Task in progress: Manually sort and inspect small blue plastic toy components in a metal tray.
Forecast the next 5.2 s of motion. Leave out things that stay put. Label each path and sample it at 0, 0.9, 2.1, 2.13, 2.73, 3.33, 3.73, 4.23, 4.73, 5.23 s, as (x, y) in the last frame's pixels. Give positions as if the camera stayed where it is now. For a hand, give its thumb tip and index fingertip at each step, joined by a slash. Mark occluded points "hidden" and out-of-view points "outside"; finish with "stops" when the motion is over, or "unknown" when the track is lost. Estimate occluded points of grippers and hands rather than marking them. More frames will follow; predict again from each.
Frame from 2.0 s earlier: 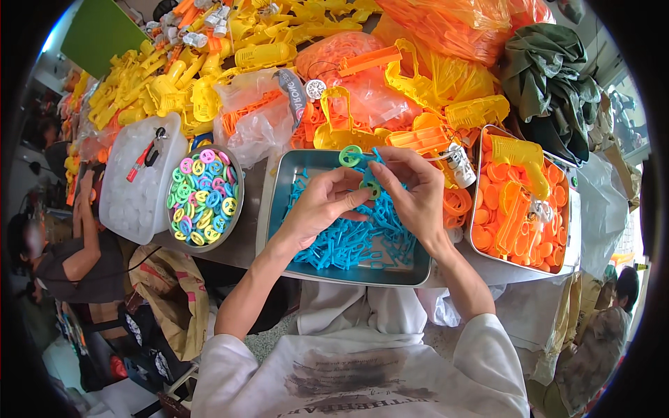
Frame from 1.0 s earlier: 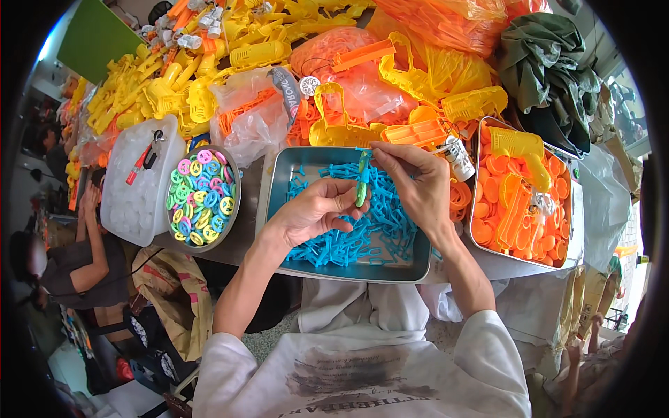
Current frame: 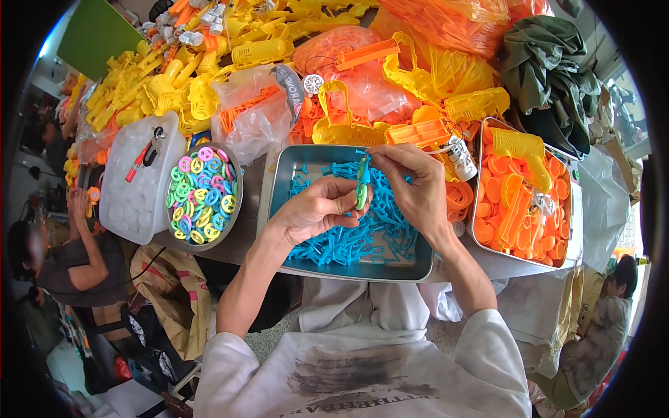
blue toy bicycle with green wheels: (363, 180) (463, 300) hidden hidden hidden hidden hidden hidden hidden hidden
black backpack: (270, 302) (270, 302) (270, 302) (270, 302) (253, 275) (237, 281) (238, 285) (248, 284) (256, 284) (234, 289)
left hand: (357, 194)/(368, 201) (292, 156)/(293, 138) (191, 274)/(186, 271) (193, 273)/(188, 270) (234, 254)/(234, 276) (224, 266)/(221, 274) (223, 275)/(222, 284) (222, 275)/(226, 287) (228, 285)/(224, 289) (185, 264)/(171, 265)
right hand: (379, 161)/(373, 152) (473, 305)/(474, 300) (481, 271)/(478, 261) (480, 269)/(476, 259) (453, 249)/(446, 238) (466, 261)/(458, 249) (470, 265)/(460, 253) (459, 276)/(460, 259) (457, 289)/(451, 279) (543, 301)/(556, 286)

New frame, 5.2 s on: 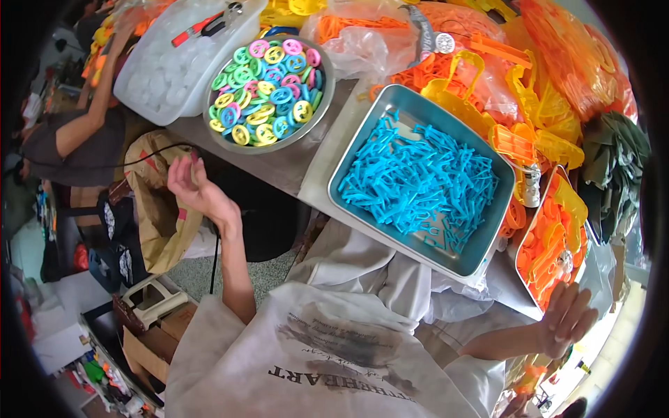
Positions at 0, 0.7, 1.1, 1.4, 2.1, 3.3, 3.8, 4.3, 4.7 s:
small blue plastic fork piece: hidden hidden hidden hidden hidden hidden (438, 131) (455, 143) (460, 145)
left hand: (198, 166)/(179, 162) (187, 175)/(168, 180) (226, 171)/(214, 170) (254, 178)/(240, 176) (385, 172)/(388, 158) (383, 115)/(392, 109) (432, 121)/(434, 119) (438, 138)/(459, 131) (439, 142)/(464, 135)
right hand: (559, 342)/(567, 335) (531, 263)/(533, 258) (524, 259)/(526, 254) (519, 253)/(520, 247) (441, 200)/(441, 195) (451, 149)/(453, 137) (446, 154)/(447, 140) (447, 157)/(442, 150) (450, 156)/(444, 150)

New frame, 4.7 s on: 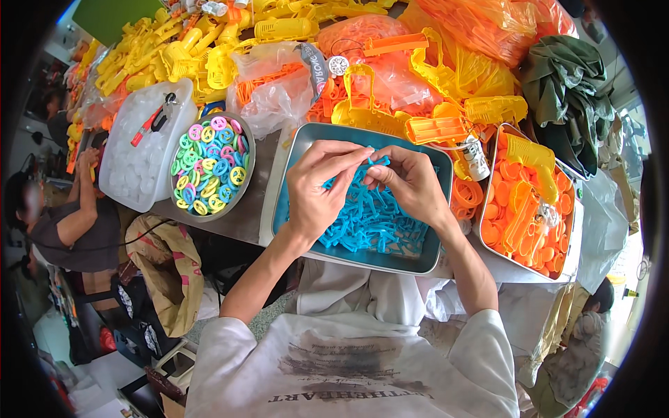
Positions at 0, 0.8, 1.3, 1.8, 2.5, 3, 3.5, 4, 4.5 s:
small blue plastic fork piece: (370, 157) (369, 155) (367, 154) (372, 152) (380, 153) (375, 151) (375, 152) (366, 150) (358, 150)
left hand: (352, 161)/(368, 146) (359, 164)/(361, 154) (357, 164)/(360, 154) (365, 165)/(366, 156) (372, 167)/(371, 161) (368, 163)/(366, 159) (367, 167)/(366, 144) (351, 171)/(370, 146) (358, 171)/(368, 159)
right hand: (369, 168)/(366, 164) (368, 173)/(368, 163) (369, 172)/(367, 165) (376, 175)/(375, 169) (387, 177)/(385, 170) (385, 169)/(383, 168) (375, 170)/(379, 166) (369, 182)/(376, 148) (371, 188)/(371, 147)

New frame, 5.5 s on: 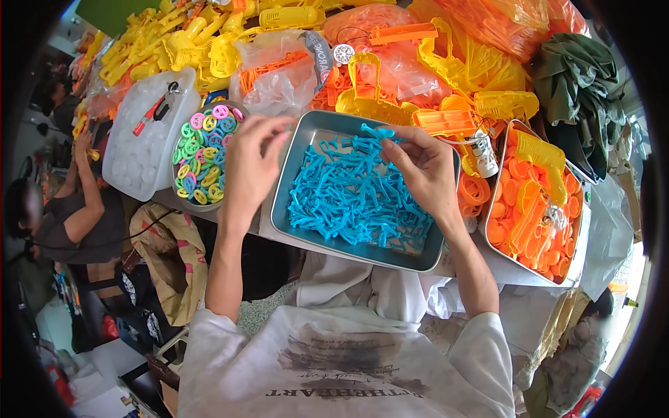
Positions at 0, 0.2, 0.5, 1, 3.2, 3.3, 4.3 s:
blue plastic toy bicycle frame: (379, 133) (380, 141) (381, 139) (383, 140) (381, 162) (382, 162) (379, 151)
left hand: (287, 137)/(289, 117) (311, 163)/(309, 146) (307, 157)/(310, 152) (318, 151)/(325, 145) (365, 150)/(365, 149) (364, 149)/(365, 147) (364, 159)/(363, 144)
right hand: (385, 146)/(381, 134) (381, 150)/(379, 142) (380, 148)/(378, 141) (383, 145)/(377, 135) (376, 169)/(384, 167) (376, 168)/(383, 166) (373, 158)/(374, 149)

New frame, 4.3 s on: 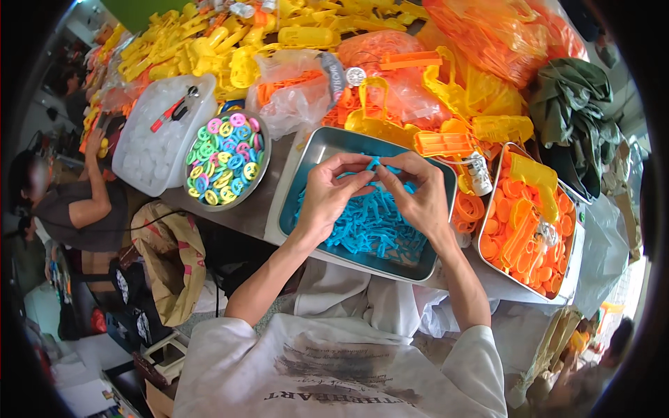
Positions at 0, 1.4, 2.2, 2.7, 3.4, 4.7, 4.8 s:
blue plastic toy bicycle frame: (384, 167) (392, 163) (393, 158) (394, 157) (389, 163) (381, 176) (381, 176)
small blue plastic fork piece: hidden hidden hidden (403, 255) (370, 161) (367, 184) (367, 184)
left hand: (370, 174)/(370, 160) (326, 181)/(344, 172) (393, 257)/(402, 251) (394, 252)/(398, 246) (366, 171)/(366, 160) (366, 169)/(372, 164) (366, 169)/(372, 164)
right hand: (378, 173)/(379, 165) (385, 168)/(390, 161) (383, 161)/(391, 154) (384, 162)/(392, 154) (384, 168)/(389, 161) (373, 183)/(367, 182) (373, 183)/(366, 182)

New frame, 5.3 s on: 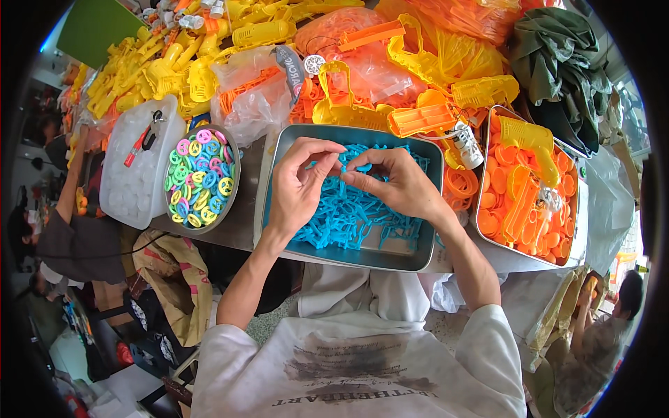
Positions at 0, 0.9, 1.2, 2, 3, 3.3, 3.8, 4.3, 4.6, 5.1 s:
blue plastic toy bicycle frame: (355, 167) (358, 161) (359, 161) (357, 161) (340, 157) (348, 154) (346, 167) (347, 180) (342, 188) (343, 196)
left hand: (335, 157)/(341, 149) (339, 160)/(343, 149) (341, 163)/(346, 150) (354, 188)/(356, 151) (343, 174)/(339, 141) (340, 168)/(349, 140) (335, 167)/(332, 164) (341, 178)/(334, 180) (340, 188)/(340, 170) (344, 194)/(339, 183)
right hand: (348, 180)/(347, 176) (352, 172)/(354, 160) (353, 171)/(357, 159) (352, 172)/(355, 166) (352, 165)/(354, 157) (364, 161)/(360, 150) (364, 173)/(359, 164) (364, 184)/(358, 176) (365, 193)/(352, 186) (366, 198)/(349, 191)

